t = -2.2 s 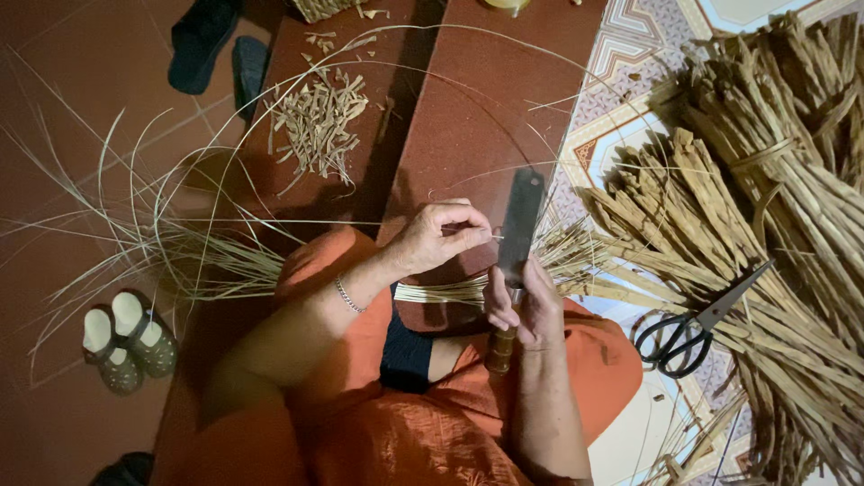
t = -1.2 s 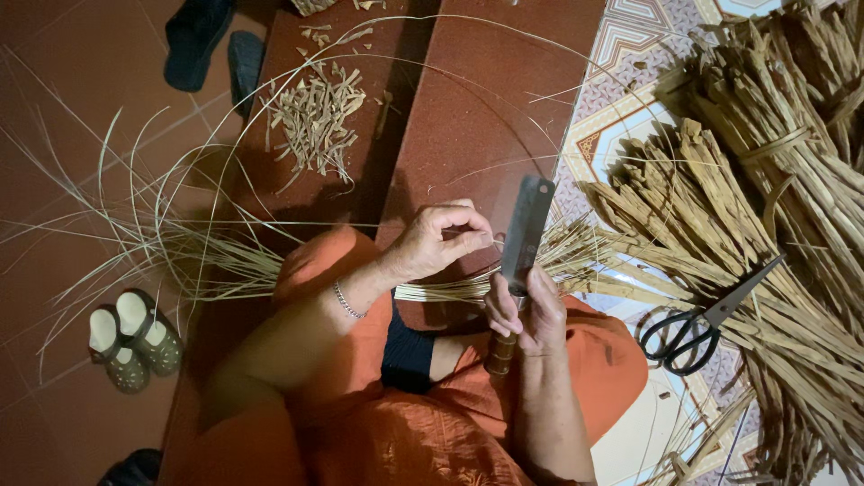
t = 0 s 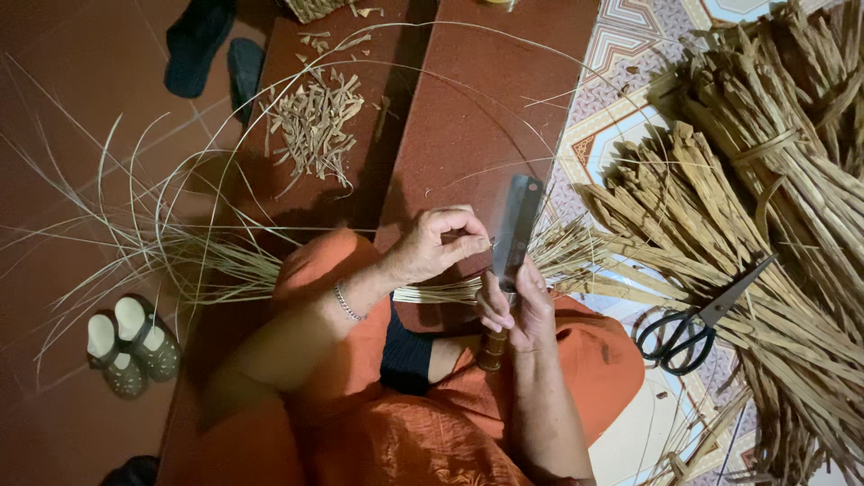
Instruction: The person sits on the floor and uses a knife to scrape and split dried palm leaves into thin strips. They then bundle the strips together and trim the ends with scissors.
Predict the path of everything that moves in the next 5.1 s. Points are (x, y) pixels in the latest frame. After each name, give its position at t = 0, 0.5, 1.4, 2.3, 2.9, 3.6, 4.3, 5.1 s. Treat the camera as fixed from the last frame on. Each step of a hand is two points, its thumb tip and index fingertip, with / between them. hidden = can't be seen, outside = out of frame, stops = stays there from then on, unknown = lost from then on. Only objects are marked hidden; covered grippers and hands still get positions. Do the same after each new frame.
cleaver knife with wooden handle: (510, 259) (515, 261) (518, 261) (518, 260) (518, 260) (514, 260) (510, 256) (531, 246)
right hand: (528, 264)/(496, 246) (530, 266)/(499, 245) (538, 266)/(500, 240) (532, 268)/(499, 246) (534, 269)/(500, 249) (532, 269)/(500, 252) (529, 263)/(497, 248) (549, 254)/(523, 231)

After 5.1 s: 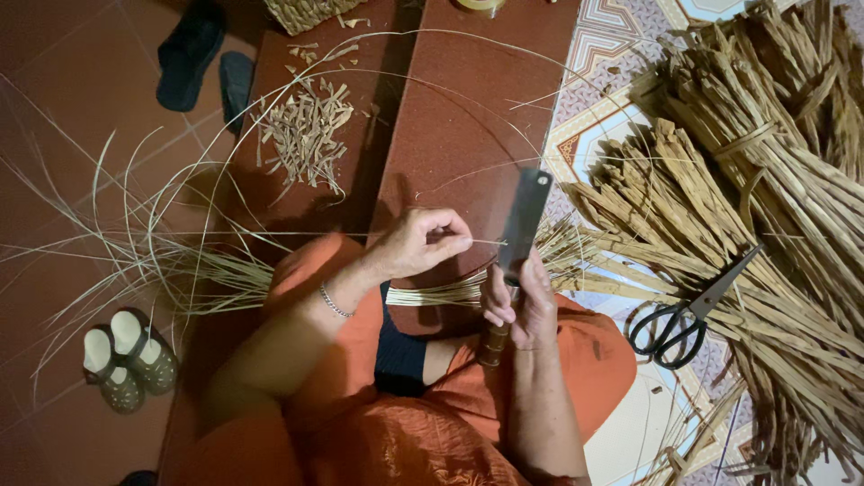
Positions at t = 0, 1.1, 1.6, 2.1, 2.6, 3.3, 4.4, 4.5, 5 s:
cleaver knife with wooden handle: (514, 254) (497, 259) (495, 263) (495, 260) (493, 263) (508, 262) (565, 262) (557, 262) (509, 260)
left hand: (468, 243)/(465, 241) (469, 250)/(470, 250) (466, 249)/(464, 249) (465, 242)/(464, 242) (467, 250)/(464, 252) (462, 248)/(461, 248) (460, 227)/(459, 225) (460, 226)/(459, 225) (476, 238)/(473, 236)
right hand: (532, 261)/(506, 239) (516, 260)/(489, 246) (517, 263)/(477, 252) (510, 263)/(476, 243) (509, 269)/(486, 253) (526, 267)/(482, 251) (585, 269)/(550, 237) (580, 266)/(543, 258) (527, 258)/(494, 235)

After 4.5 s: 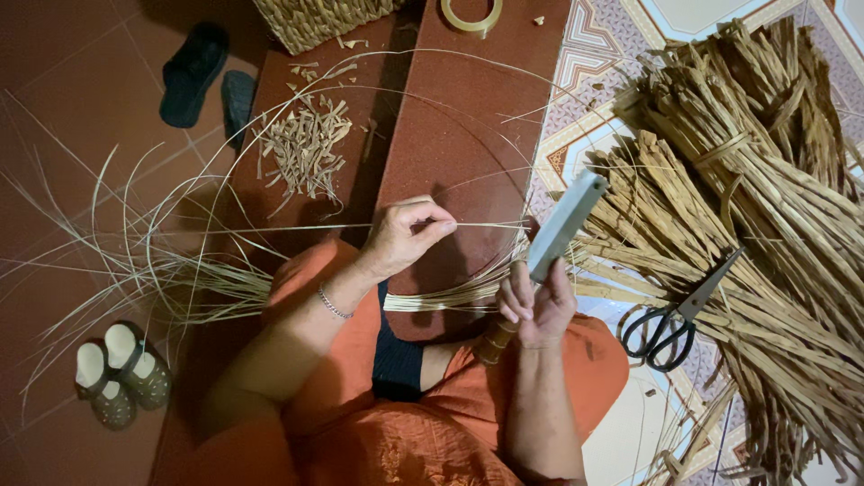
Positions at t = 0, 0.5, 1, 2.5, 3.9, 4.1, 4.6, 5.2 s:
cleaver knife with wooden handle: (545, 257) (499, 256) (493, 259) (495, 271) (601, 356) (591, 322) (598, 263) (582, 306)
long thin pale palm strip: (456, 224) (472, 233) (471, 239) (463, 254) (436, 358) (441, 343) (430, 292) (446, 279)
left hand: (451, 225)/(450, 224) (467, 236)/(464, 235) (466, 240)/(461, 241) (453, 255)/(452, 254) (431, 365)/(421, 350) (432, 351)/(434, 335) (424, 289)/(422, 283) (438, 276)/(429, 270)
right hand: (567, 260)/(531, 253) (516, 252)/(484, 232) (512, 256)/(475, 240) (517, 276)/(484, 264) (602, 383)/(547, 358) (609, 348)/(553, 324) (615, 277)/(577, 251) (585, 330)/(536, 273)

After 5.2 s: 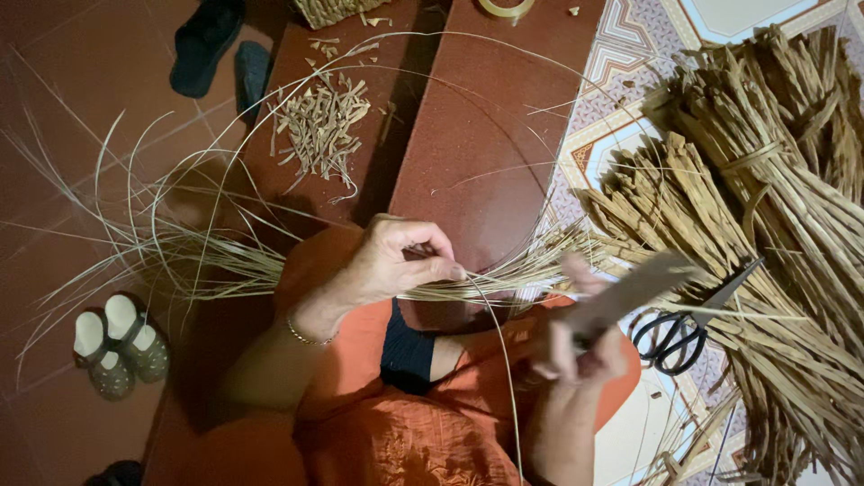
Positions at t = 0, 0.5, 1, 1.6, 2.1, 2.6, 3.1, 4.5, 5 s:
cleaver knife with wooden handle: (607, 311) (491, 291) (485, 287) (518, 277) (517, 282) (507, 287) (499, 286) (521, 256) (526, 243)
long thin pale palm strip: (466, 274) (475, 288) (472, 293) (448, 250) (459, 260) (480, 276) (479, 279) (454, 236) (442, 219)
left hand: (459, 271)/(449, 264) (467, 285)/(445, 273) (466, 295)/(442, 279) (438, 249)/(434, 246) (454, 262)/(451, 256) (475, 272)/(466, 270) (476, 277)/(469, 274) (450, 236)/(444, 236) (433, 219)/(433, 217)
right hand: (609, 335)/(562, 273) (516, 300)/(476, 291) (505, 299)/(473, 284) (541, 290)/(507, 274) (539, 292)/(492, 278) (528, 291)/(479, 273) (520, 301)/(483, 283) (541, 257)/(510, 246) (547, 240)/(516, 231)

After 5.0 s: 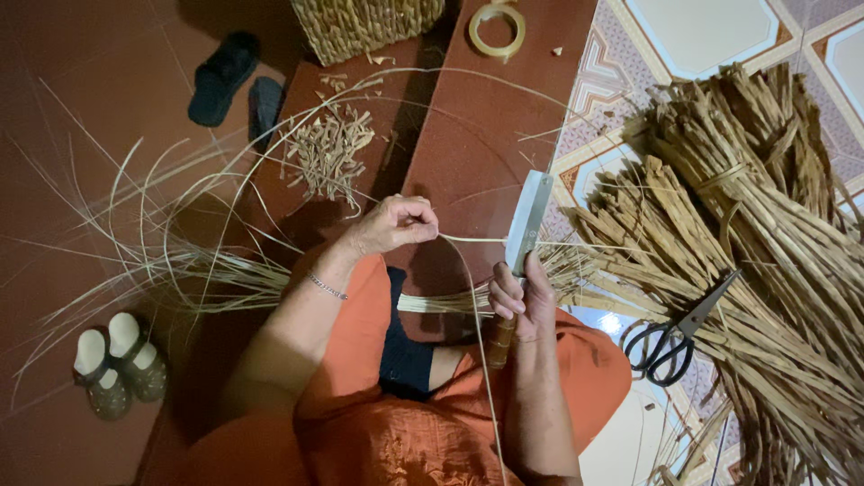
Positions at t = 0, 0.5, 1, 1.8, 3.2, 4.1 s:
cleaver knife with wooden handle: (518, 257) (536, 243) (559, 236) (496, 252) (506, 267) (460, 221)
long thin pale palm strip: (440, 235) (434, 220) (421, 207) (468, 230) (461, 245) (513, 279)
left hand: (432, 234)/(432, 233) (426, 221)/(428, 219) (417, 207)/(413, 206) (465, 231)/(459, 233) (457, 246)/(453, 246) (522, 318)/(515, 302)
right hand: (538, 253)/(509, 245) (556, 238)/(533, 238) (579, 230)/(556, 236) (514, 245)/(491, 252) (528, 268)/(490, 249) (467, 255)/(469, 245)

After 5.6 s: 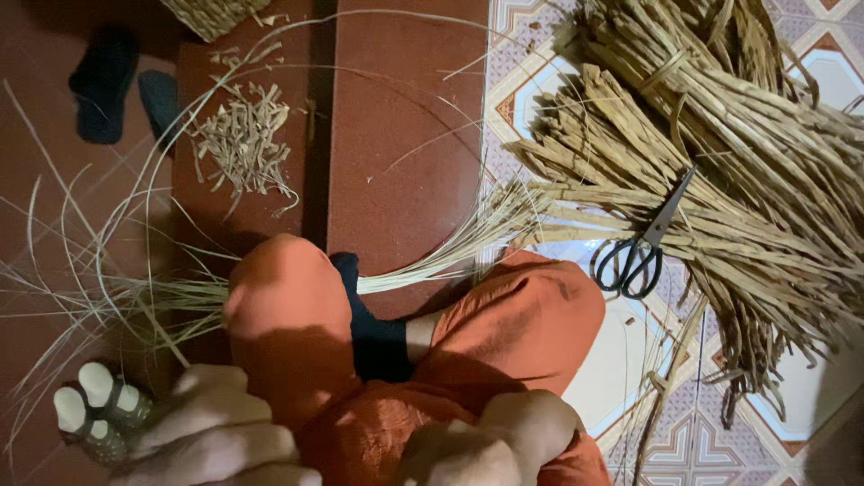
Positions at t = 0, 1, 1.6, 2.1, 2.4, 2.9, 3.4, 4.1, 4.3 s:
cleaver knife with wooden handle: hidden (546, 252) (416, 256) (443, 225) (464, 203) (457, 203) (406, 219) (404, 213) (415, 208)
long thin pale palm strip: (182, 359) (324, 272) (397, 253) (362, 221) (369, 212) (377, 204) (384, 205) (389, 205) (368, 196)
left hand: (286, 469)/(298, 445) (313, 269)/(307, 264) (386, 251)/(370, 248) (356, 222)/(354, 218) (365, 212)/(362, 209) (374, 203)/(357, 206) (381, 204)/(370, 207) (382, 206)/(372, 207) (364, 199)/(354, 200)
right hand: (476, 435)/(428, 437) (568, 277)/(510, 255) (435, 269)/(405, 251) (465, 231)/(424, 221) (481, 204)/(445, 194) (477, 216)/(433, 187) (416, 211)/(389, 205) (416, 212)/(399, 211) (425, 207)/(404, 202)

